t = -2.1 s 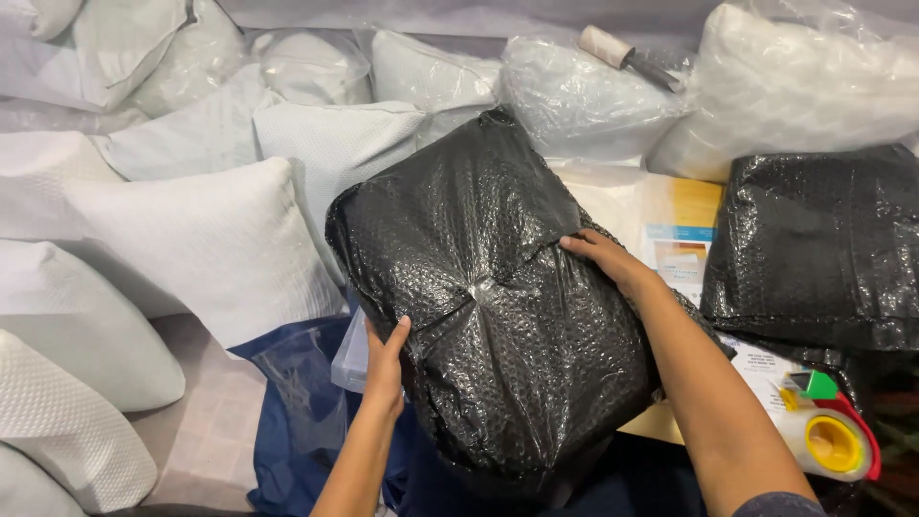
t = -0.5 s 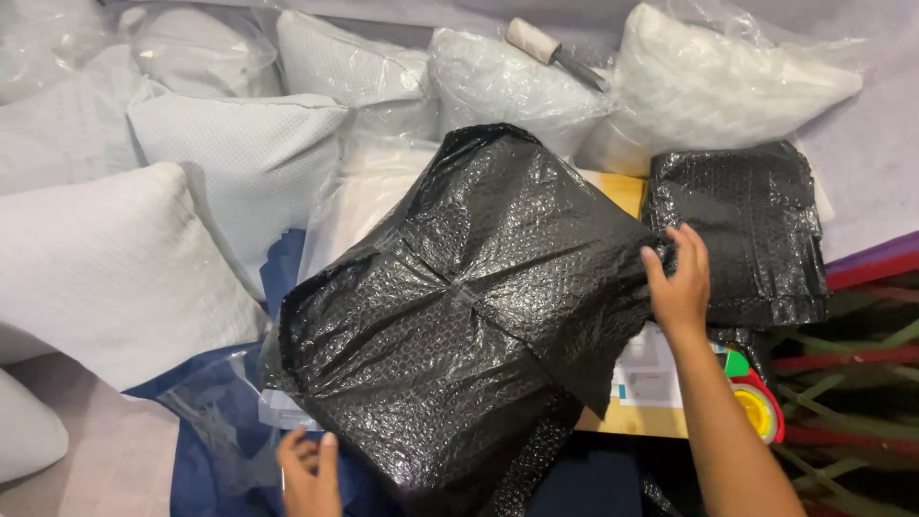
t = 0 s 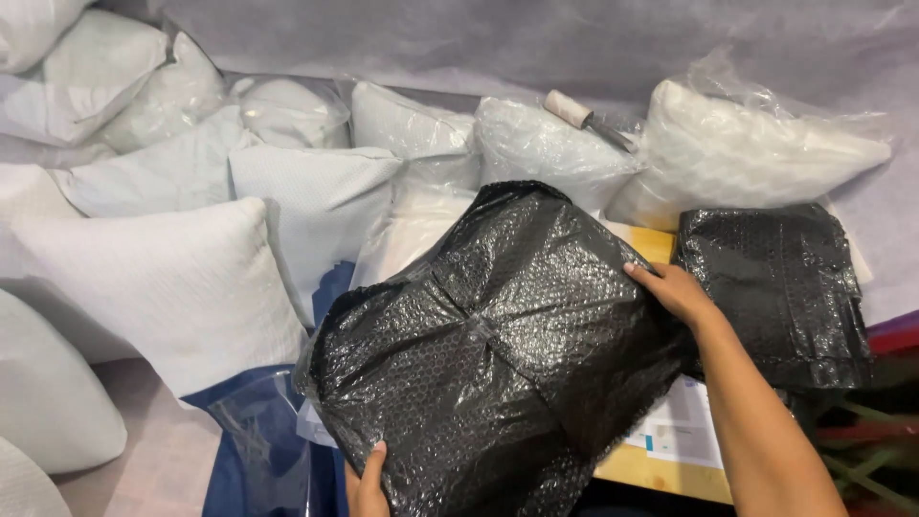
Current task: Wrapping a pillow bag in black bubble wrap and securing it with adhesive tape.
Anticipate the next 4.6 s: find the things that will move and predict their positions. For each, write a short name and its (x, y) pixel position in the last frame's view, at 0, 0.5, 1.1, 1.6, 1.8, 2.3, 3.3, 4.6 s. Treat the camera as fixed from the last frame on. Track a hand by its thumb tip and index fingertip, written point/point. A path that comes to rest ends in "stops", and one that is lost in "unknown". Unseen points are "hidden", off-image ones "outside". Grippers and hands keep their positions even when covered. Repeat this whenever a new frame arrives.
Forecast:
pillow bag wrapped in black bubble wrap: (495, 352) (513, 337) (551, 337) (543, 334) (539, 336) (542, 333) (552, 345) (565, 339)
tape dispenser with clear tape roll: (778, 453) (778, 453) (778, 453) (778, 453) (778, 453) (778, 453) (778, 453) (733, 493)
left hand: (377, 454)/(366, 440) (358, 312)/(349, 306) (406, 324)/(379, 292) (372, 379)/(338, 335) (367, 407)/(333, 351) (420, 458)/(407, 407) (522, 447)/(529, 440) (615, 515)/(624, 478)
right hand: (631, 271)/(641, 285) (695, 358)/(699, 386) (675, 410)/(728, 378) (628, 433)/(645, 407) (590, 480)/(600, 446) (623, 459)/(619, 454) (555, 454)/(552, 447) (761, 515)/(787, 488)

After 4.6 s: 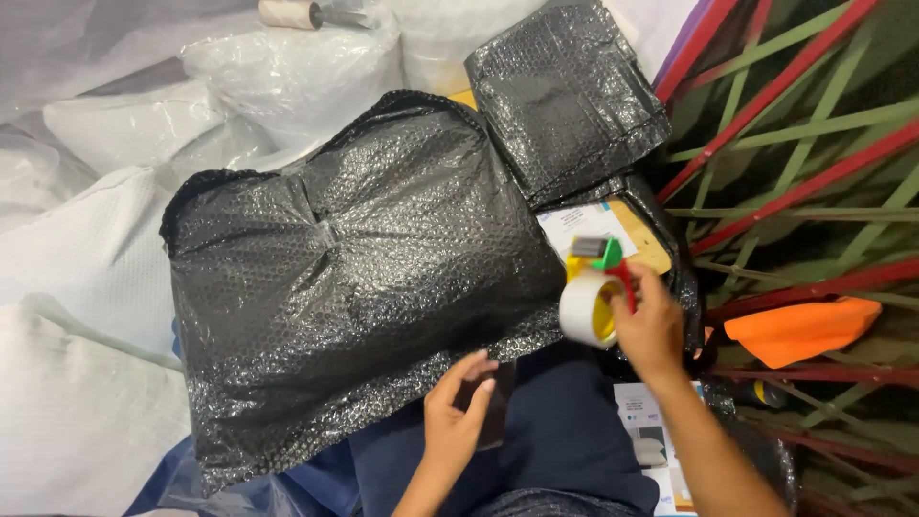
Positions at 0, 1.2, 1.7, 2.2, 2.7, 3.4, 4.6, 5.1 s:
tape dispenser with clear tape roll: (596, 294) (459, 422) (462, 422) (457, 426) (450, 429) (431, 420) (460, 398) (508, 324)
left hand: (490, 389)/(484, 353) (448, 384)/(463, 374) (453, 384)/(465, 380) (447, 391)/(470, 374) (453, 394)/(466, 388) (444, 399)/(446, 385) (471, 391)/(464, 360) (495, 296)/(512, 280)
right hand: (618, 301)/(626, 266) (476, 382)/(482, 379) (483, 367)/(491, 369) (483, 375)/(491, 376) (478, 375)/(487, 379) (472, 379)/(464, 371) (481, 370)/(487, 367) (553, 342)/(545, 341)

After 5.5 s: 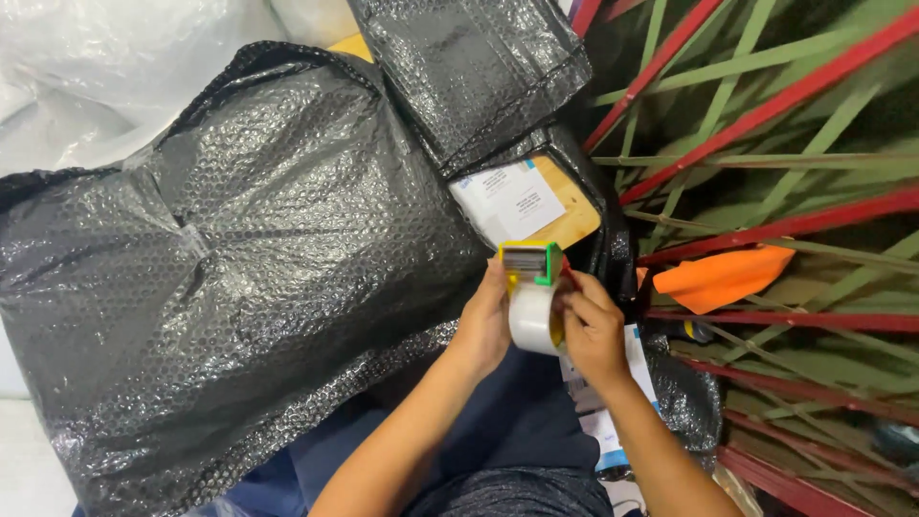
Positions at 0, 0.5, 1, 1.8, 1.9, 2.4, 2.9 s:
tape dispenser with clear tape roll: (534, 299) (565, 201) (558, 204) (531, 223) stops
piece of clear tape: hidden hidden hidden (368, 406) (357, 429) (312, 448) (355, 464)
left hand: (492, 265)/(531, 242) (376, 388)/(383, 350) (374, 419)/(370, 388) (357, 414)/(357, 415) (317, 432)/(328, 434) (251, 461)/(272, 453) (349, 455)/(348, 450)
right hand: (565, 305)/(554, 301) (583, 198)/(578, 192) (572, 200)/(567, 193) (373, 420)/(362, 362) (377, 451)/(358, 381) (345, 430)/(348, 435) (364, 462)/(361, 467)

